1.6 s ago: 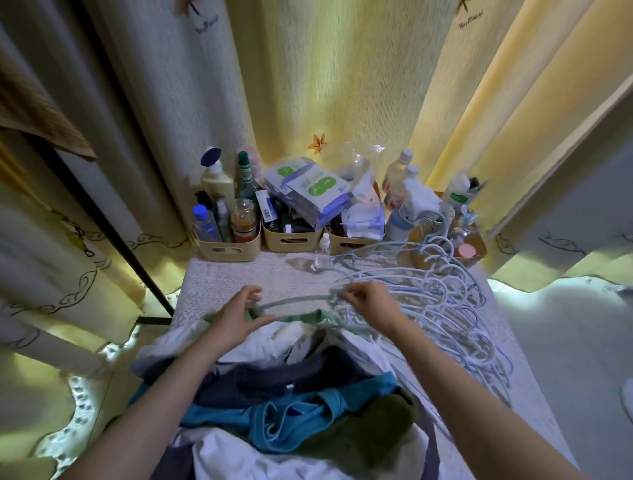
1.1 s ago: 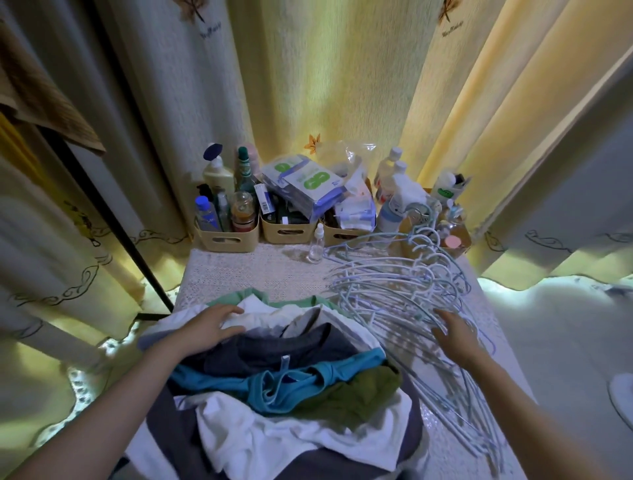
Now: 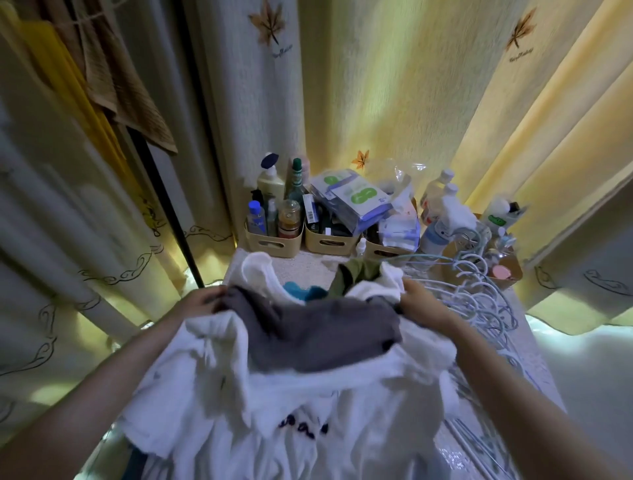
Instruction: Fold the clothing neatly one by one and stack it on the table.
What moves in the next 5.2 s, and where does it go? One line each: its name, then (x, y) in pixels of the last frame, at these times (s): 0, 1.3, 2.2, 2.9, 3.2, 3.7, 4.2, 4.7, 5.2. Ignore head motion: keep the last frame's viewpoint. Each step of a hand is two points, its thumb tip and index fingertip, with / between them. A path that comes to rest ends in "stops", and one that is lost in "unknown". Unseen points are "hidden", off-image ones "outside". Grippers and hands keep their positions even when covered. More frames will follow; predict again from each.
white T-shirt with black print: (297, 426) (299, 352) (305, 357) (329, 342) (361, 231) (376, 193) (355, 214) (330, 252) (322, 258)
left hand: (224, 301)/(233, 311) (243, 273)/(246, 258) (271, 280)/(269, 275) (232, 287)/(227, 297) outside outside (233, 4)/(241, 40) (325, 35)/(339, 52) (359, 136)/(362, 44)
right hand: (380, 294)/(376, 293) (387, 282)/(395, 277) (403, 318)/(406, 299) (433, 271)/(431, 267) (578, 59)/(556, 41) outside/(588, 24) outside/(495, 70) (322, 46)/(305, 91) (347, 93)/(367, 78)

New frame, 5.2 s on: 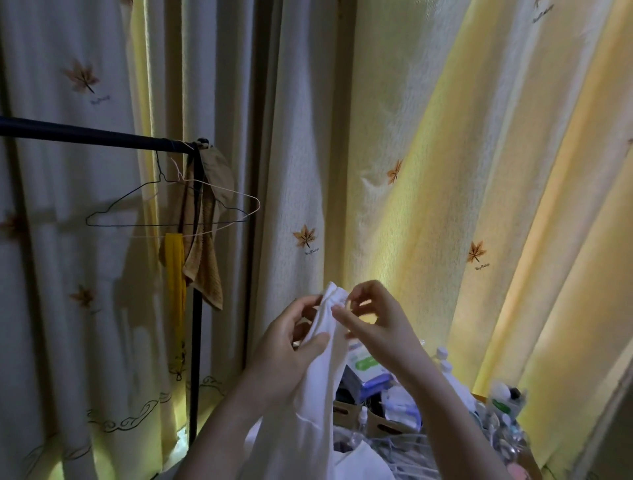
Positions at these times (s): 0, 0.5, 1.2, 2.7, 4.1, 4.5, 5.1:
white T-shirt with black print: (309, 396) (368, 340) (427, 340) (383, 356) (258, 323) (303, 409) outside
left hand: (333, 329)/(333, 294) (329, 314)/(329, 307) (401, 350)/(381, 326) (255, 326)/(321, 339) (210, 287)/(199, 270) outside/(265, 465) outside
right hand: (330, 308)/(340, 301) (380, 220)/(379, 232) (416, 235)/(418, 244) (448, 210)/(446, 221) (363, 195)/(359, 186) (396, 310)/(373, 302) (322, 429)/(312, 420)

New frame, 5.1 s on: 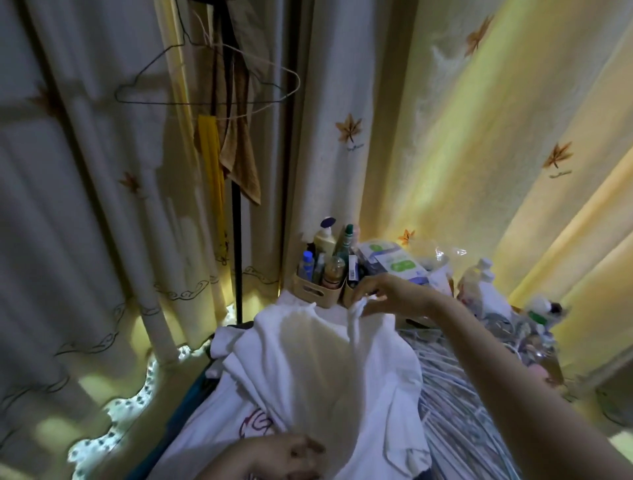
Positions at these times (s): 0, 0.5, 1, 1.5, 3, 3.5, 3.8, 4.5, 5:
white T-shirt with black print: (331, 381) (335, 383) (347, 378) (334, 402) (332, 318) (319, 305) stops
white T-shirt with red rabbit print: (223, 426) (223, 426) (223, 426) (223, 426) (223, 426) (223, 426) (321, 327) (366, 354) (410, 366)
left hand: (319, 463)/(325, 454) (292, 334)/(302, 334) (367, 363)/(367, 372) (325, 369)/(323, 358) (308, 332)/(306, 334) (279, 325)/(276, 306) (311, 320)/(295, 334) (283, 296)/(282, 286) (279, 249)/(272, 265)
right hand: (359, 312)/(349, 304) (385, 357)/(389, 362) (376, 390)/(379, 371) (374, 390)/(379, 385) (352, 336)/(350, 334) (360, 331)/(361, 325) (390, 350)/(407, 370) (436, 342)/(441, 358) (443, 286)/(448, 303)

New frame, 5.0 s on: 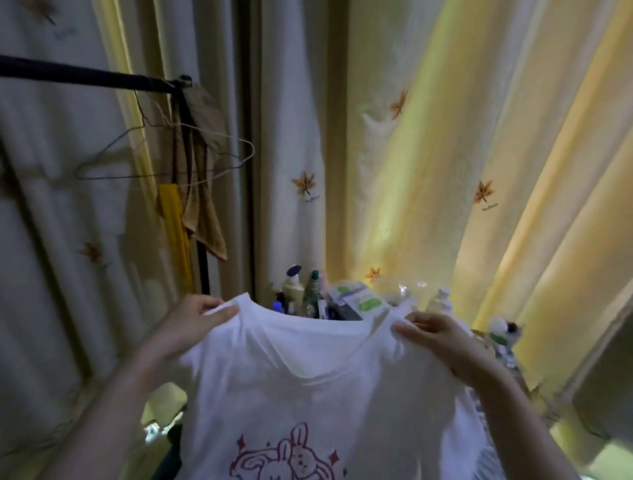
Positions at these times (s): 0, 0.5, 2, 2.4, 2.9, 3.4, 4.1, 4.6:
white T-shirt with red rabbit print: (316, 411) (313, 413) (353, 215) (379, 198) (444, 195) (379, 204) (359, 275) (220, 259)
left hand: (238, 306)/(232, 323) (304, 346)/(316, 343) (301, 167)/(288, 148) (285, 130)/(304, 121) (302, 206)/(302, 197) (240, 99)/(226, 80) (284, 236)/(301, 236) (179, 235)/(169, 202)
right hand: (391, 324)/(398, 339) (301, 346)/(307, 359) (349, 77)/(385, 94) (377, 38)/(409, 49) (452, 28)/(492, 62) (473, 23)/(485, 71) (443, 89)/(450, 121) (326, 106)/(331, 98)

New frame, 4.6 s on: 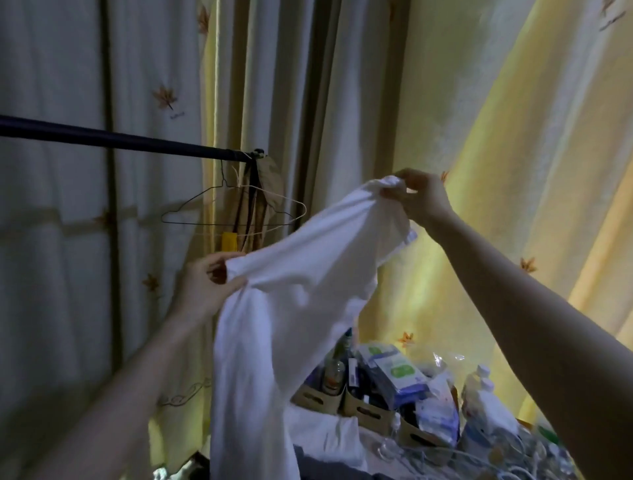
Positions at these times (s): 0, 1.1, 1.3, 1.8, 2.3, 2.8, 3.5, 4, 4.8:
white T-shirt with red rabbit print: (297, 312) outside outside outside outside outside outside outside outside
right hand: (380, 190)/(384, 184) (499, 458)/(484, 448) (494, 479)/(482, 467) outside/(502, 471) (467, 470)/(455, 462) (329, 476)/(312, 451) outside outside (314, 449)/(324, 476)

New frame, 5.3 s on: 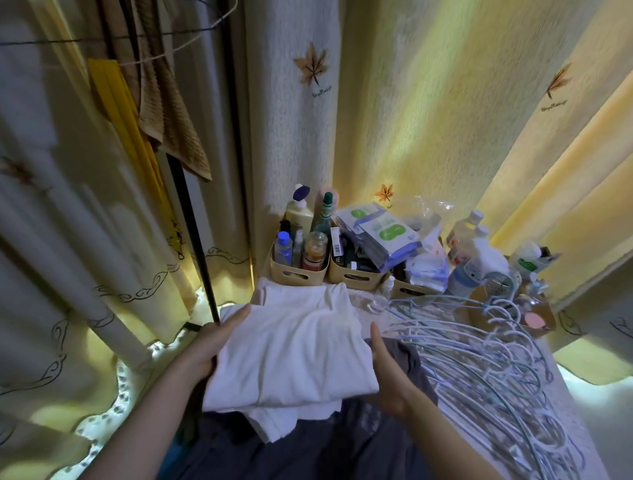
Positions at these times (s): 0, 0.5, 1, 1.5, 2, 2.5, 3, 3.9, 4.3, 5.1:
white T-shirt with red rabbit print: (292, 361) (305, 267) (311, 306) stops
dark gray lettered T-shirt: (321, 445) (321, 445) (321, 445) (333, 452) outside outside outside hidden hidden hidden
left hand: (254, 308)/(248, 328) (267, 261)/(256, 247) (267, 307)/(264, 315) (237, 412)/(251, 375) (293, 372)/(291, 370) (283, 181)/(302, 180) outside (553, 22)/outside outside (388, 47)/(391, 14)
right hand: (368, 321)/(332, 337) (349, 269)/(353, 251) (365, 307)/(362, 303) (405, 420)/(395, 389) (413, 400)/(424, 407) (497, 217)/(492, 223) outside outside outside unknown

